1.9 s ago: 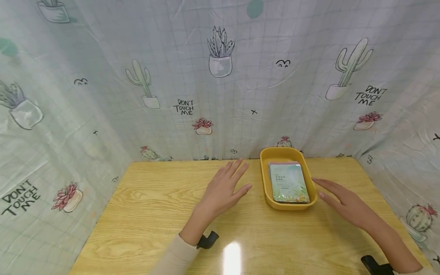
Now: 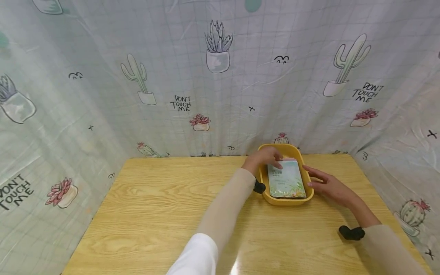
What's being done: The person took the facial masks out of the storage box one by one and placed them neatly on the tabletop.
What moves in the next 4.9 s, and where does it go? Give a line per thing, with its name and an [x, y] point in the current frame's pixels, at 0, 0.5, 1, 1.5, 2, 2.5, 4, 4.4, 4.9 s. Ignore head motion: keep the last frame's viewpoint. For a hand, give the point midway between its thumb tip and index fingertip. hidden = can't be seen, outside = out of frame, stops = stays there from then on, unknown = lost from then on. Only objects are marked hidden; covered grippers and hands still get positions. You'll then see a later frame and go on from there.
green facial mask packet: [286, 179] [286, 182] [287, 181] [291, 179] [290, 179] [285, 170] [221, 160] [210, 167] [200, 171]
left hand: [282, 164] [284, 169] [289, 165] [288, 170] [286, 174] [275, 166] [210, 156] [199, 163] [189, 167]

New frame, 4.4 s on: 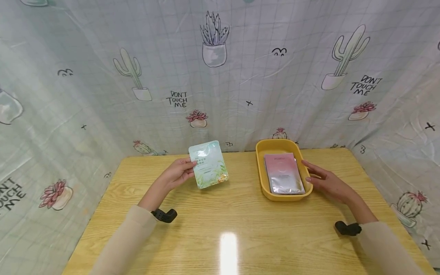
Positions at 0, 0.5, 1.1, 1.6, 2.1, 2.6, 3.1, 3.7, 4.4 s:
green facial mask packet: [208, 164] [198, 169] [186, 171] [182, 172] stops
left hand: [197, 161] [187, 165] [174, 170] [170, 169] [167, 167] [164, 165] [167, 166] [213, 149] [277, 148]

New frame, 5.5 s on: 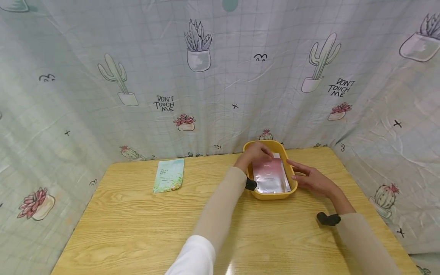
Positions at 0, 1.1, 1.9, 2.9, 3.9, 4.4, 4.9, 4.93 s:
pink and silver facial mask packet: [269, 175] [274, 170] [275, 173] [274, 166] [227, 149] [212, 153] [201, 160] [200, 161]
left hand: [271, 159] [265, 166] [267, 172] [265, 163] [216, 147] [200, 149] [189, 156] [189, 156]

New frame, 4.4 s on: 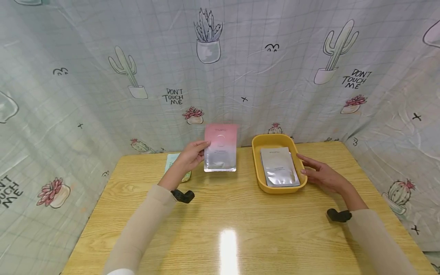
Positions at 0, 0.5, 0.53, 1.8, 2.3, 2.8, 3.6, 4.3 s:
pink and silver facial mask packet: [221, 147] [209, 154] [209, 155] [206, 164] stops
left hand: [209, 143] [198, 150] [198, 151] [193, 161] [195, 161] [198, 155] [278, 142] [275, 142]

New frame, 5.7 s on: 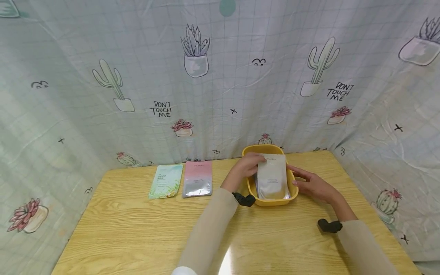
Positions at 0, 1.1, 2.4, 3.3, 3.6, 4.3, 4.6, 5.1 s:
beige and silver facial mask packet: [272, 176] [274, 176] [273, 169] [245, 158] [231, 159] [221, 168] [225, 175] [227, 175]
left hand: [268, 161] [266, 176] [261, 169] [231, 161] [215, 163] [211, 167] [215, 173] [217, 174]

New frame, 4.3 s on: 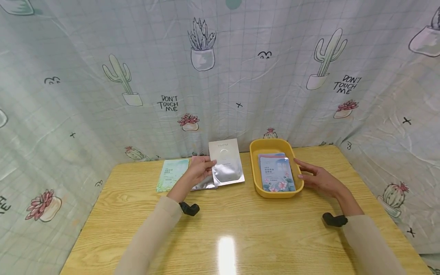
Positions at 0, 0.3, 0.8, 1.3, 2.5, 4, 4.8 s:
beige and silver facial mask packet: [226, 162] [231, 170] [233, 170] stops
left hand: [217, 161] [221, 168] [223, 168] [224, 168] [223, 169] [252, 153] [274, 162]

